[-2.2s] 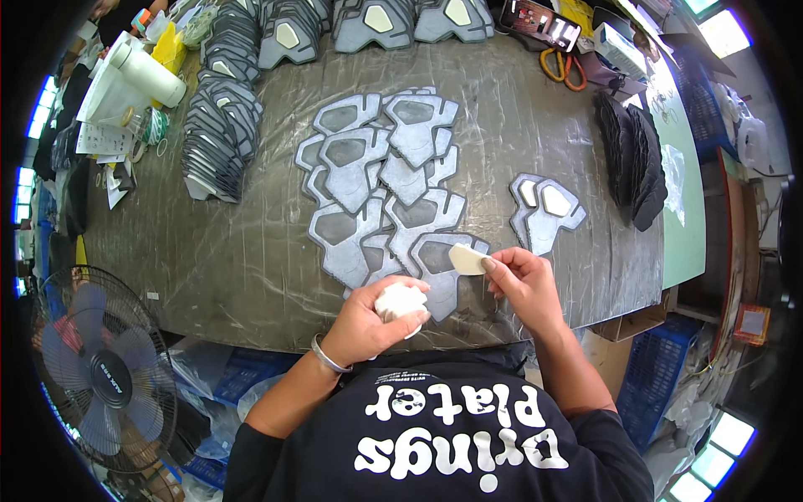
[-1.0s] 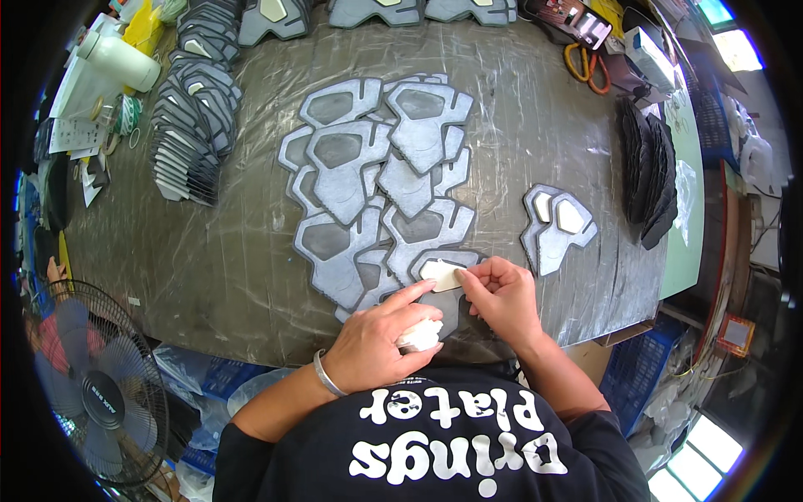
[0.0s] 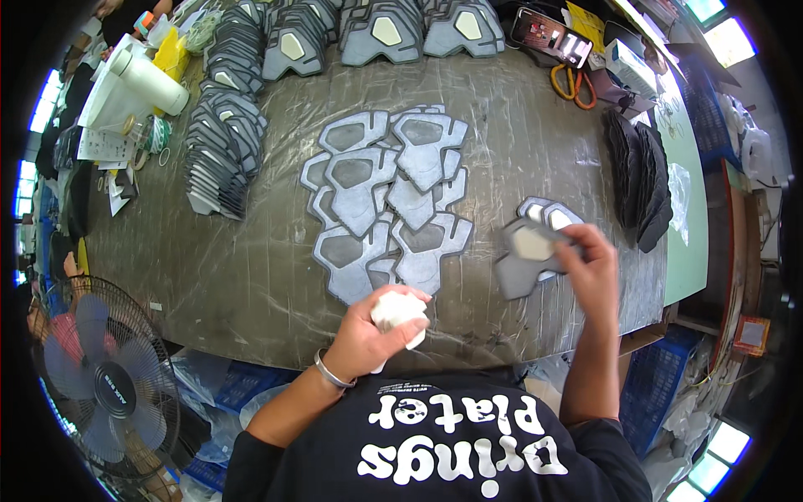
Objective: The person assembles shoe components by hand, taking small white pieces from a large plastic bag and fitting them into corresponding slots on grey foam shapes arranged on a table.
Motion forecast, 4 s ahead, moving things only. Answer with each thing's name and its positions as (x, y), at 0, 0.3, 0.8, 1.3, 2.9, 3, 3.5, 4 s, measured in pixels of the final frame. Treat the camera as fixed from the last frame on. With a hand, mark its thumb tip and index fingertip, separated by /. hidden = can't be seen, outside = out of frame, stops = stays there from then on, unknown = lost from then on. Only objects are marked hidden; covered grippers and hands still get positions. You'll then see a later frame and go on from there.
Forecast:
bunch of white inserts: (399, 314) (396, 275) (414, 218) (410, 218) (412, 316) (417, 315) (424, 319) (436, 322)
white foam insert: (532, 243) (538, 240) (548, 233) (557, 227) stops
grey foam shoe panel: (527, 257) (553, 235) stops
grey foam shoe panel: (424, 146) (424, 146) (417, 143) (482, 81) (456, 297) stops
left hand: (423, 326)/(421, 301) (418, 280)/(412, 257) (414, 231)/(408, 211) (408, 230)/(404, 206) (430, 322)/(436, 299) (433, 325)/(438, 302) (442, 332)/(441, 296) (451, 336)/(446, 288)
right hand: (552, 248)/(555, 233) (484, 209)/(491, 176) (438, 177)/(436, 170) (505, 90)/(503, 94) (487, 286)/(481, 295) (475, 283)/(473, 294) (472, 283)/(477, 299) (468, 285)/(478, 298)

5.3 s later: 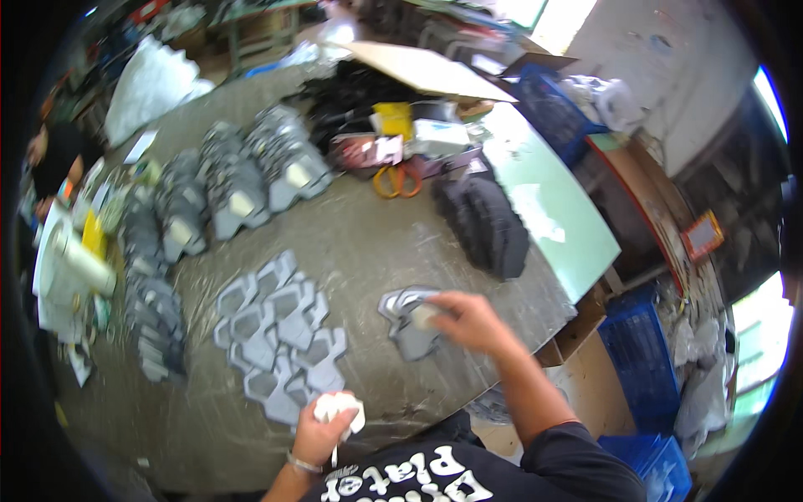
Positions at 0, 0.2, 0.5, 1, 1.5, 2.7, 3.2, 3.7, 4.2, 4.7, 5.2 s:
bunch of white inserts: (339, 410) (327, 394) (307, 403) (312, 403) (310, 408) (304, 448) (291, 449) (313, 435) (322, 376) (310, 371) (363, 444)
white foam insert: hidden hidden hidden hidden (346, 391) (341, 371) (353, 354) (343, 297) (341, 313) (362, 348) (376, 398)
grey foam shoe panel: (321, 359) (321, 359) (322, 361) (342, 378) (331, 375) (331, 375) (322, 391) (345, 366) (372, 405) stops
left hand: (353, 410)/(348, 397) (340, 390)/(336, 383) (316, 393)/(315, 388) (317, 392)/(321, 386) (315, 392)/(326, 385) (320, 448)/(314, 434) (298, 445)/(289, 432) (311, 439)/(307, 421) (313, 386)/(310, 357) (306, 379)/(303, 349) (352, 444)/(359, 420)
right hand: (432, 321)/(427, 300) (410, 318)/(407, 288) (350, 344)/(347, 322) (362, 373)/(362, 358) (359, 388)/(355, 379) (355, 369)/(353, 370) (364, 361)/(365, 356) (348, 308)/(351, 303) (352, 318)/(356, 311) (373, 350)/(377, 345) (382, 389)/(388, 395)

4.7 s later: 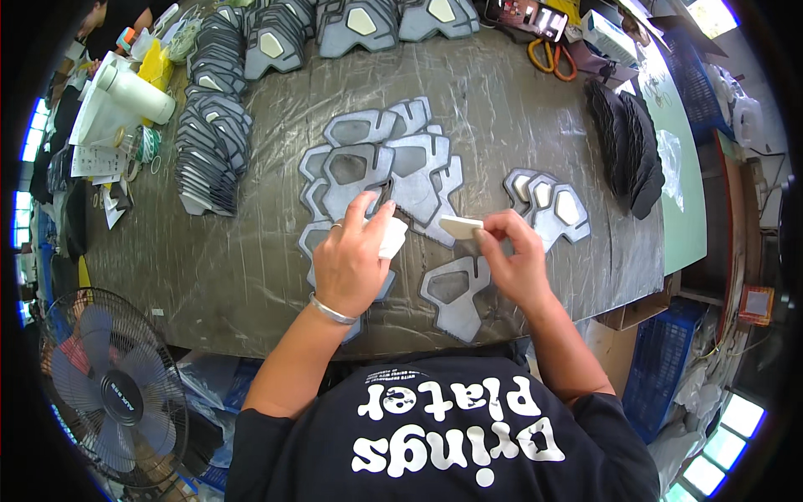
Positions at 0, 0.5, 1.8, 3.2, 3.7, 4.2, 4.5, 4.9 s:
bunch of white inserts: (393, 237) (421, 341) (419, 336) (389, 227) (434, 223) (423, 218) (396, 184) (329, 221)
white foam insert: (462, 227) (451, 289) (444, 288) hidden (563, 228) stops
grey foam shoe panel: (455, 296) (455, 296) (452, 303) (555, 240) stops
grey foam shoe panel: (415, 173) (415, 173) (415, 173) (479, 128) (432, 169) (488, 142) (440, 235) (446, 249)
grey foam shoe panel: (439, 216) (439, 216) (439, 216) hidden hidden (446, 186) (434, 175) (434, 175)
left hand: (382, 246)/(393, 209) (407, 337)/(429, 311) (403, 337)/(429, 314) (377, 238)/(375, 204) (416, 225)/(433, 186) (413, 227)/(426, 187) (414, 196)/(416, 173) (342, 206)/(348, 187)
right hand: (479, 233)/(485, 229) (466, 282)/(468, 290) (460, 289)/(471, 259) (509, 114)/(507, 117) (444, 164)/(446, 164) (526, 186)/(522, 174) (455, 291)/(447, 274) (400, 263)/(401, 225)

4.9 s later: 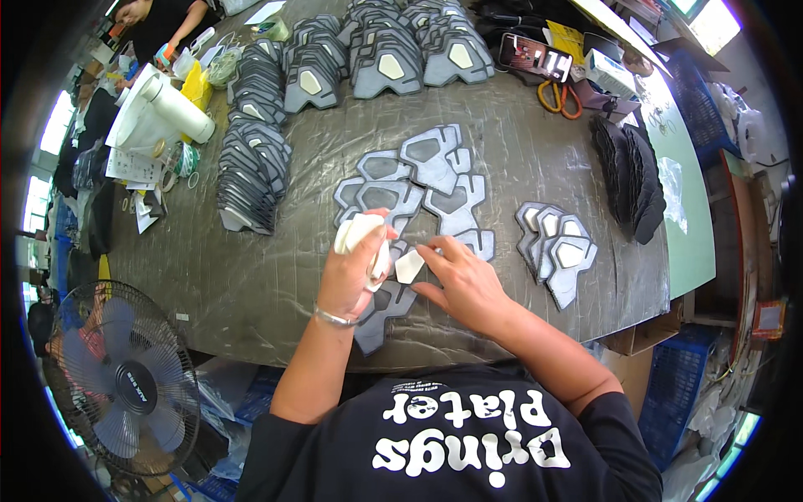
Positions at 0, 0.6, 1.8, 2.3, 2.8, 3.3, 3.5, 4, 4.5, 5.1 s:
bunch of white inserts: (363, 242) (386, 291) (446, 320) (452, 319) (450, 313) (429, 281) (433, 263) (424, 234) (448, 287) (453, 283)
white foam insert: (409, 265) (450, 271) (463, 266) (460, 264) (459, 261) (568, 253) stops
grey foam shoe panel: (472, 246) (472, 246) (472, 246) (472, 246) (465, 269) (567, 264) stops
grey foam shoe panel: (454, 203) (454, 203) (454, 203) (454, 203) (454, 203) (454, 203) (454, 203) (466, 191) (463, 259) (466, 233)
grey foam shoe panel: (432, 157) (432, 157) (432, 157) (432, 157) (432, 157) (432, 157) (432, 157) (432, 157) (454, 202) (539, 92)
grey foam shoe panel: hidden hidden hidden hidden hidden hidden hidden hidden (483, 234) (478, 216)
left hand: (376, 229)/(381, 213) (398, 279)/(409, 274) (452, 326)/(453, 305) (448, 327)/(454, 302) (447, 321)/(448, 303) (446, 284)/(443, 267) (445, 266)/(442, 250) (419, 240)/(416, 224) (434, 291)/(444, 262) (438, 290)/(445, 257)
right hand: (424, 284)/(426, 250) (463, 270)/(454, 267) (478, 265)/(486, 271) (476, 264)/(487, 273) (477, 254)/(496, 235) (570, 257)/(581, 228) (472, 263)/(483, 229) (497, 221)/(500, 218) (502, 270)/(506, 266) (598, 96)/(596, 93)

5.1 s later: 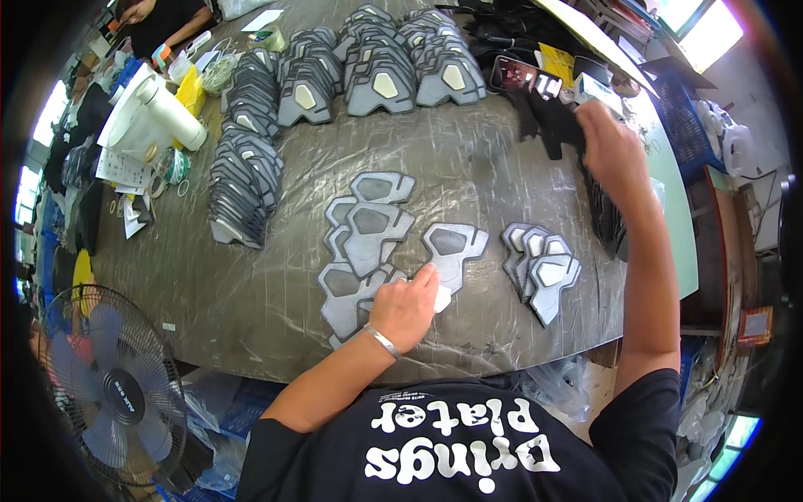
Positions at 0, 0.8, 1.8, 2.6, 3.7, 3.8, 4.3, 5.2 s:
bunch of white inserts: (440, 299) (424, 224) (452, 227) (420, 200) (348, 147) (375, 169) (401, 165) (435, 298)
grey foam shoe panel: (552, 123) (480, 216) (516, 149) (504, 196) (485, 292) (455, 305) (455, 321) (455, 321)
grey foam shoe panel: (529, 115) (468, 181) (485, 158) (458, 162) (398, 108) (423, 143) (447, 155) (453, 162)
grey foam shoe panel: (464, 236) (457, 211) (466, 191) (469, 198) stops
left hand: (425, 305)/(433, 273) (427, 226)/(429, 200) (435, 230)/(442, 215) (431, 165)/(438, 188) (371, 126)/(362, 131) (401, 155)/(390, 158) (423, 161)/(415, 162) (426, 247)/(456, 272)
right hand: (586, 121)/(585, 118) (506, 231)/(502, 212) (553, 126)/(557, 122) (534, 229)/(536, 217) (503, 345)/(501, 334) (470, 352)/(469, 343) (471, 338)/(472, 334) (472, 287)/(475, 272)

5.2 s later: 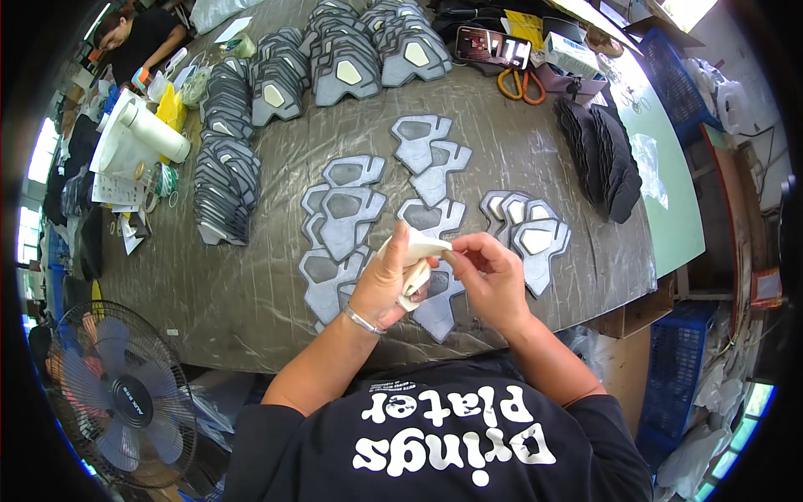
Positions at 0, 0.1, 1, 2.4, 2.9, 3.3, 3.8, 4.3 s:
bunch of white inserts: (409, 276) (404, 276) (413, 334) (424, 334) (423, 307) (401, 299) (407, 277) (403, 335)
white foam insert: (427, 243) (441, 251) (447, 291) (438, 286) (543, 248) stops
grey foam shoe panel: (437, 301) (437, 301) (437, 301) (440, 300) (539, 261) stops
white foam insert: hidden hidden hidden hidden hidden (442, 271) (453, 222) (435, 279)
grey foam shoe panel: (429, 218) (429, 218) (429, 218) (429, 218) (429, 218) (429, 218) (429, 242) (424, 292)
left hand: (392, 225)/(431, 248) (392, 232)/(426, 255) (416, 331)/(420, 312) (418, 331)/(419, 319) (439, 306)/(443, 299) (421, 287)/(426, 281) (417, 275)/(418, 260) (397, 335)/(409, 309)
right hand: (448, 262)/(449, 245) (458, 265)/(458, 254) (462, 288)/(464, 293) (449, 282)/(464, 262) (552, 246)/(556, 222) (457, 269)/(458, 267) (467, 224)/(467, 226) (453, 273)/(451, 281)

